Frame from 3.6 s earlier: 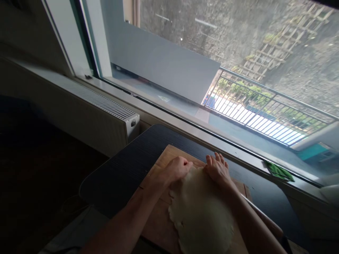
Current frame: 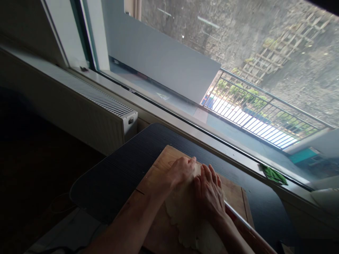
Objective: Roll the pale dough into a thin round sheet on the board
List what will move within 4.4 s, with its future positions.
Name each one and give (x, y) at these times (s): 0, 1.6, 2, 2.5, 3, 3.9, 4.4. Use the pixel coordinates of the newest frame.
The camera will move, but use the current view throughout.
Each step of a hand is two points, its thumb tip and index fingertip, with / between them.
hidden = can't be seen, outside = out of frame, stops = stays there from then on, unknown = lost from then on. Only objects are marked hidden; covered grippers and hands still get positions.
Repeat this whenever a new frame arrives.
pale dough sheet: (192, 215) (199, 208) (203, 219) (204, 214) (204, 216) (197, 222) (214, 233)
wooden rolling pin: (234, 215) (253, 213) (256, 227) (244, 204) (243, 208) (238, 216) (256, 215)
left hand: (196, 156)/(194, 171) (203, 167)/(197, 167) (199, 170)/(193, 176) (196, 164)/(191, 172) (195, 160)/(193, 170) (196, 161)/(192, 172) (209, 177)/(203, 180)
right hand: (203, 171)/(204, 163) (219, 171)/(220, 177) (217, 178)/(214, 182) (209, 170)/(211, 165) (208, 167)/(208, 164) (202, 176)/(204, 165) (222, 186)/(221, 191)

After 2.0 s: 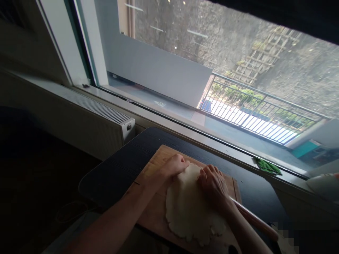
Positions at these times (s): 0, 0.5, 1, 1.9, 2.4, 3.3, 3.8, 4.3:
pale dough sheet: (194, 205) (195, 202) (195, 204) (188, 207) (203, 215) (196, 204) (197, 204) (193, 206)
wooden rolling pin: (238, 206) (231, 190) (229, 193) (223, 199) (239, 196) (229, 202) (235, 193) (228, 193)
left hand: (189, 163)/(184, 169) (186, 159)/(183, 166) (185, 155)/(185, 165) (185, 156)/(184, 166) (198, 168)/(193, 172) (194, 165)/(190, 170) (192, 167)/(190, 170) (186, 163)/(185, 169)
right hand: (205, 168)/(204, 173) (199, 164)/(202, 160) (198, 161)/(199, 159) (191, 168)/(194, 159) (209, 174)/(210, 180) (204, 164)/(207, 161) (202, 164)/(204, 170) (196, 161)/(196, 160)

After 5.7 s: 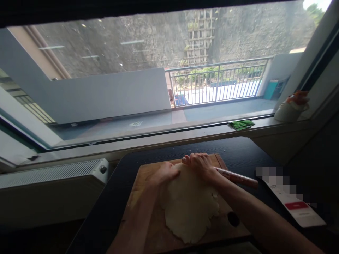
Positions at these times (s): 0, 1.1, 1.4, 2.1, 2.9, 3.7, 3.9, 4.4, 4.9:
pale dough sheet: (189, 202) (186, 202) (188, 200) (189, 198) (185, 203) (182, 204) (187, 200) (182, 202) (181, 201)
wooden rolling pin: (221, 173) (210, 183) (212, 178) (214, 171) (212, 183) (208, 184) (212, 173) (208, 172) (203, 164)
left hand: (181, 169)/(178, 174) (167, 179)/(168, 186) (167, 179)/(169, 185) (169, 169)/(169, 179) (165, 179)/(166, 184) (165, 180)/(165, 184) (166, 175)/(166, 183) (162, 185)/(163, 187) (162, 184)/(165, 181)
right hand: (187, 157)/(193, 163) (171, 163)/(174, 156) (172, 159)/(177, 157) (178, 150)/(183, 153) (173, 165)/(176, 162) (171, 164)/(174, 155) (176, 154)/(182, 154) (176, 163)/(180, 165) (175, 157)/(180, 157)

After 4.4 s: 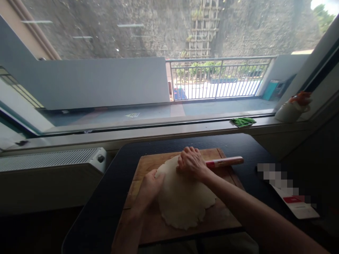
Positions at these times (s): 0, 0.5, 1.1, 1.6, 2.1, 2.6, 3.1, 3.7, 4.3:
wooden rolling pin: (211, 164) (206, 157) (208, 164) (208, 158) (219, 162) (216, 169) (216, 170) (221, 161) (215, 172)
left hand: (165, 175)/(165, 178) (165, 174)/(167, 172) (165, 174)/(168, 172) (164, 174)/(168, 175) (171, 164)/(171, 166) (166, 171)/(167, 173) (165, 172)/(167, 174) unknown
right hand: (180, 155)/(183, 157) (178, 149)/(182, 149) (174, 156)/(177, 152) (176, 149)/(178, 149) (187, 155)/(190, 164) (179, 158)/(181, 154) (178, 160)/(179, 153) (190, 154)/(195, 159) (176, 157)/(179, 155)

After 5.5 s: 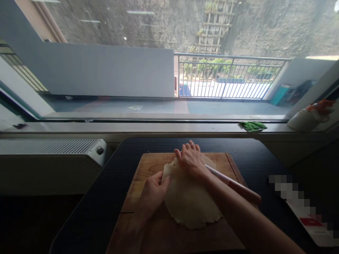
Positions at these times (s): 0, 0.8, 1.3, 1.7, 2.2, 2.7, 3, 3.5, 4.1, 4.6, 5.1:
pale dough sheet: (191, 194) (191, 191) (190, 195) (190, 198) (191, 197) (191, 197) (189, 198) (193, 195) (192, 198) stops
wooden rolling pin: (219, 176) (219, 164) (225, 170) (226, 172) (222, 164) (218, 157) (219, 164) (227, 160) (219, 167) (216, 170) (214, 160)
left hand: (173, 176)/(172, 179) (173, 162)/(172, 169) (173, 174)/(171, 174) (172, 173)/(173, 175) (172, 173)/(173, 172) (172, 174)/(173, 172) (171, 173)/(173, 172) (187, 161)/(185, 166) (174, 172)/(173, 178) (173, 174)/(174, 175) (172, 174)/(173, 179)
right hand: (179, 148)/(184, 146) (184, 141)/(188, 145) (191, 158)/(192, 159) (186, 165)/(188, 161) (185, 155)/(187, 147) (184, 146)/(187, 143) (183, 150)/(184, 146) (200, 148)/(202, 155) (185, 155)/(187, 155) (182, 156)/(184, 150) (184, 151)/(187, 155)

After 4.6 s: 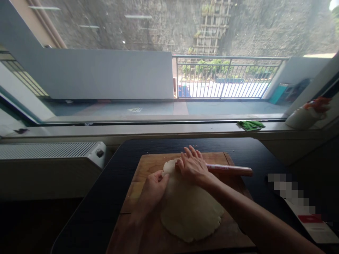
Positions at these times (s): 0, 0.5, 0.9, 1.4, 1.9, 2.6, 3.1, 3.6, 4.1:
wooden rolling pin: (214, 169) (212, 159) (214, 168) (216, 167) (223, 166) (227, 179) (227, 171) (228, 171) (225, 167)
left hand: (171, 174)/(173, 175) (170, 174)/(171, 179) (172, 173)/(173, 177) (171, 174)/(173, 177) (185, 170)/(181, 171) (180, 177)/(178, 177) (180, 177)/(179, 177) (177, 172)/(175, 177) (168, 185)/(170, 185)
right hand: (180, 156)/(182, 151) (182, 151)/(185, 155) (188, 169)/(186, 165) (186, 168)/(183, 157) (199, 163)/(200, 167) (193, 162)/(192, 159) (195, 150)/(196, 144) (193, 146)/(196, 150) (191, 165)/(197, 169)

